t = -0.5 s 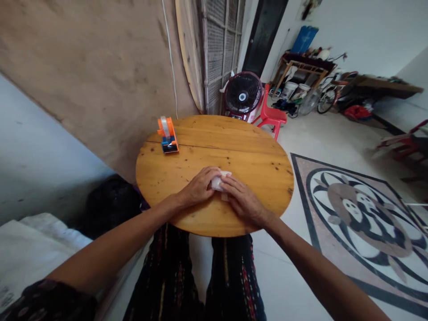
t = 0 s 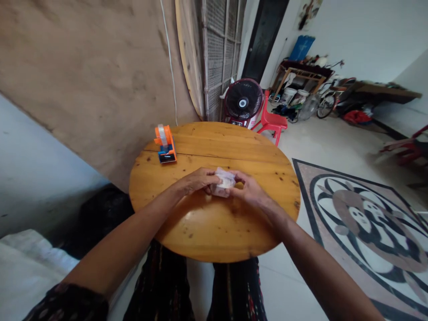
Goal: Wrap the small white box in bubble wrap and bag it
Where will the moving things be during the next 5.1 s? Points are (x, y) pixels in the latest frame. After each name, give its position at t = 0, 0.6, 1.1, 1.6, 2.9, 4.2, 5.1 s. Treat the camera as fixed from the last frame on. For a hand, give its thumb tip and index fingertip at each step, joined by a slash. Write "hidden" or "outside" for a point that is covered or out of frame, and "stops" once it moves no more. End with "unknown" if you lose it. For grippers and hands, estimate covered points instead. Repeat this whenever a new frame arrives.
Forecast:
left hand: (222, 182)/(224, 181) (225, 177)/(229, 175) (228, 179)/(229, 172) (230, 182)/(231, 174) (228, 179)/(229, 176) (229, 175)/(231, 173) (226, 170)/(230, 171)
right hand: (226, 190)/(224, 175) (228, 176)/(225, 164) (231, 169)/(229, 161) (231, 165)/(230, 169) (234, 176)/(234, 163) (230, 175)/(227, 175) (230, 178)/(224, 175)

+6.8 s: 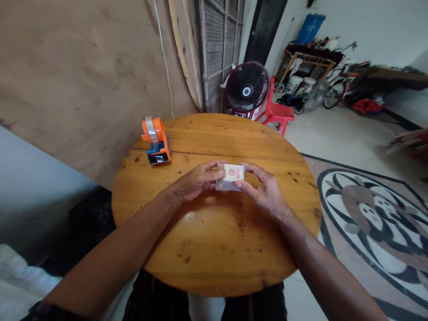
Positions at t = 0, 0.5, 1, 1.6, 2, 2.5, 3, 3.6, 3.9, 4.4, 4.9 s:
small white box with red logo: (232, 176) (230, 176) (227, 180) (226, 182) (226, 182) (226, 183) (224, 183) stops
bubble wrap sheet: (229, 178) (227, 179) (225, 182) (224, 185) (224, 185) (225, 185) (222, 186) stops
left hand: (226, 170)/(231, 166) (226, 172)/(228, 166) (212, 174)/(216, 168) (217, 176)/(219, 173) (217, 180)/(223, 182) (212, 175)/(213, 174) (216, 177)/(216, 179) (210, 181)/(217, 183) (211, 181)/(216, 183) (212, 179)/(213, 184) (212, 181)/(217, 184)
right hand: (235, 184)/(238, 166) (233, 185)/(236, 169) (232, 191)/(235, 165) (230, 193)/(231, 170) (233, 192)/(229, 183) (240, 191)/(235, 178) (236, 192)/(228, 185) (233, 188)/(226, 181) (235, 188)/(229, 180) (233, 187)/(227, 183) (227, 200)/(229, 175)

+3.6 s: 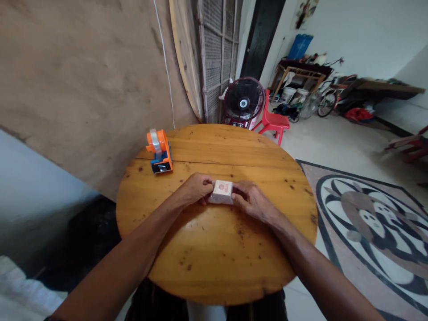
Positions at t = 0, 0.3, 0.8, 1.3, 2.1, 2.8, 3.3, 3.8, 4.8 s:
small white box with red logo: (222, 191) (223, 190) (222, 192) (223, 192) (227, 192) (223, 193) (223, 193) (222, 192) (228, 198)
left hand: (211, 190)/(217, 191) (212, 189)/(216, 191) (213, 187)/(213, 192) (212, 189)/(217, 192) (213, 169)/(220, 168) (203, 165)/(214, 164) (202, 163)/(208, 164) (213, 188)/(216, 184) (227, 203)/(228, 178)
right hand: (232, 196)/(226, 189) (234, 196)/(228, 188) (233, 194)/(227, 191) (227, 207)/(228, 183) unknown

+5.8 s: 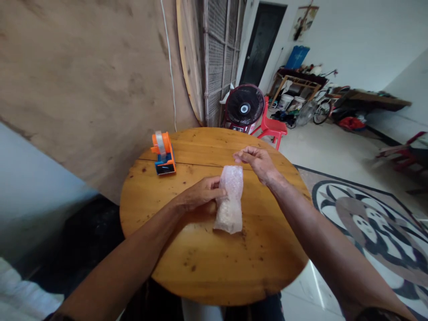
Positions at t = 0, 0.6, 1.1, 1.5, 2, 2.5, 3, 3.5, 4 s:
small white box with red logo: (228, 218) (227, 211) (227, 207) (227, 207) (227, 204) (226, 201) stops
bubble wrap sheet: (229, 200) (228, 196) (228, 195) (228, 197) (233, 191) (233, 189) (231, 190) (228, 188) (227, 193)
left hand: (231, 194)/(236, 190) (227, 183)/(223, 188) (226, 180)/(220, 187) (227, 182)/(220, 188) (222, 173)/(218, 183) (223, 179)/(212, 186) (213, 178)/(208, 185) (202, 177)/(198, 183) (217, 179)/(221, 179)
right hand: (238, 153)/(239, 158) (239, 152)/(240, 157) (233, 174)/(235, 176) (221, 177)/(230, 176) (246, 170)/(247, 177) (248, 167)/(253, 176) (252, 166)/(256, 176) (256, 172)/(254, 178) (254, 177)/(254, 175)

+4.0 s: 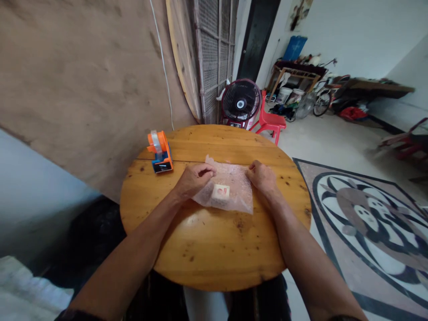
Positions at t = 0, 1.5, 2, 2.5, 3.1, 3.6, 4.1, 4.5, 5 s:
small white box with red logo: (221, 193) (220, 193) (222, 194) (222, 194) (222, 194) (237, 183) (268, 182) stops
bubble wrap sheet: (224, 187) (221, 203) (220, 203) (222, 199) (221, 202) (222, 197) (219, 199) (212, 195) (224, 197)
left hand: (212, 173)/(216, 174) (218, 198)/(232, 185) (221, 200)/(232, 183) (212, 201)/(232, 177) (213, 206)/(230, 176) (218, 212)/(227, 173) (218, 214)/(229, 180) (219, 212)/(227, 186) (219, 213)/(227, 178)
right hand: (250, 171)/(251, 169) (222, 201)/(215, 186) (233, 176)/(229, 169) (222, 184)/(223, 174) (228, 204)/(219, 177) (242, 189)/(237, 177) (272, 187)/(273, 176) (215, 213)/(212, 218) (230, 183)/(231, 174)

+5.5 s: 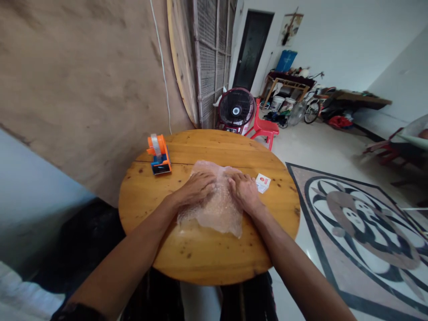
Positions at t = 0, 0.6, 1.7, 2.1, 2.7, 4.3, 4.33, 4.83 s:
small white box with red logo: (263, 183) (263, 183) (263, 183) (263, 183) (263, 183) (216, 191) stops
left hand: (215, 188)/(219, 183) (216, 195)/(219, 182) (212, 197)/(218, 181) (214, 204)/(219, 187) (213, 205)/(221, 184) unknown
right hand: (230, 180)/(233, 181) (226, 185)/(224, 184) (227, 201)/(224, 180) (231, 185)/(226, 172) (237, 183)/(230, 172) (220, 200)/(214, 179) stops

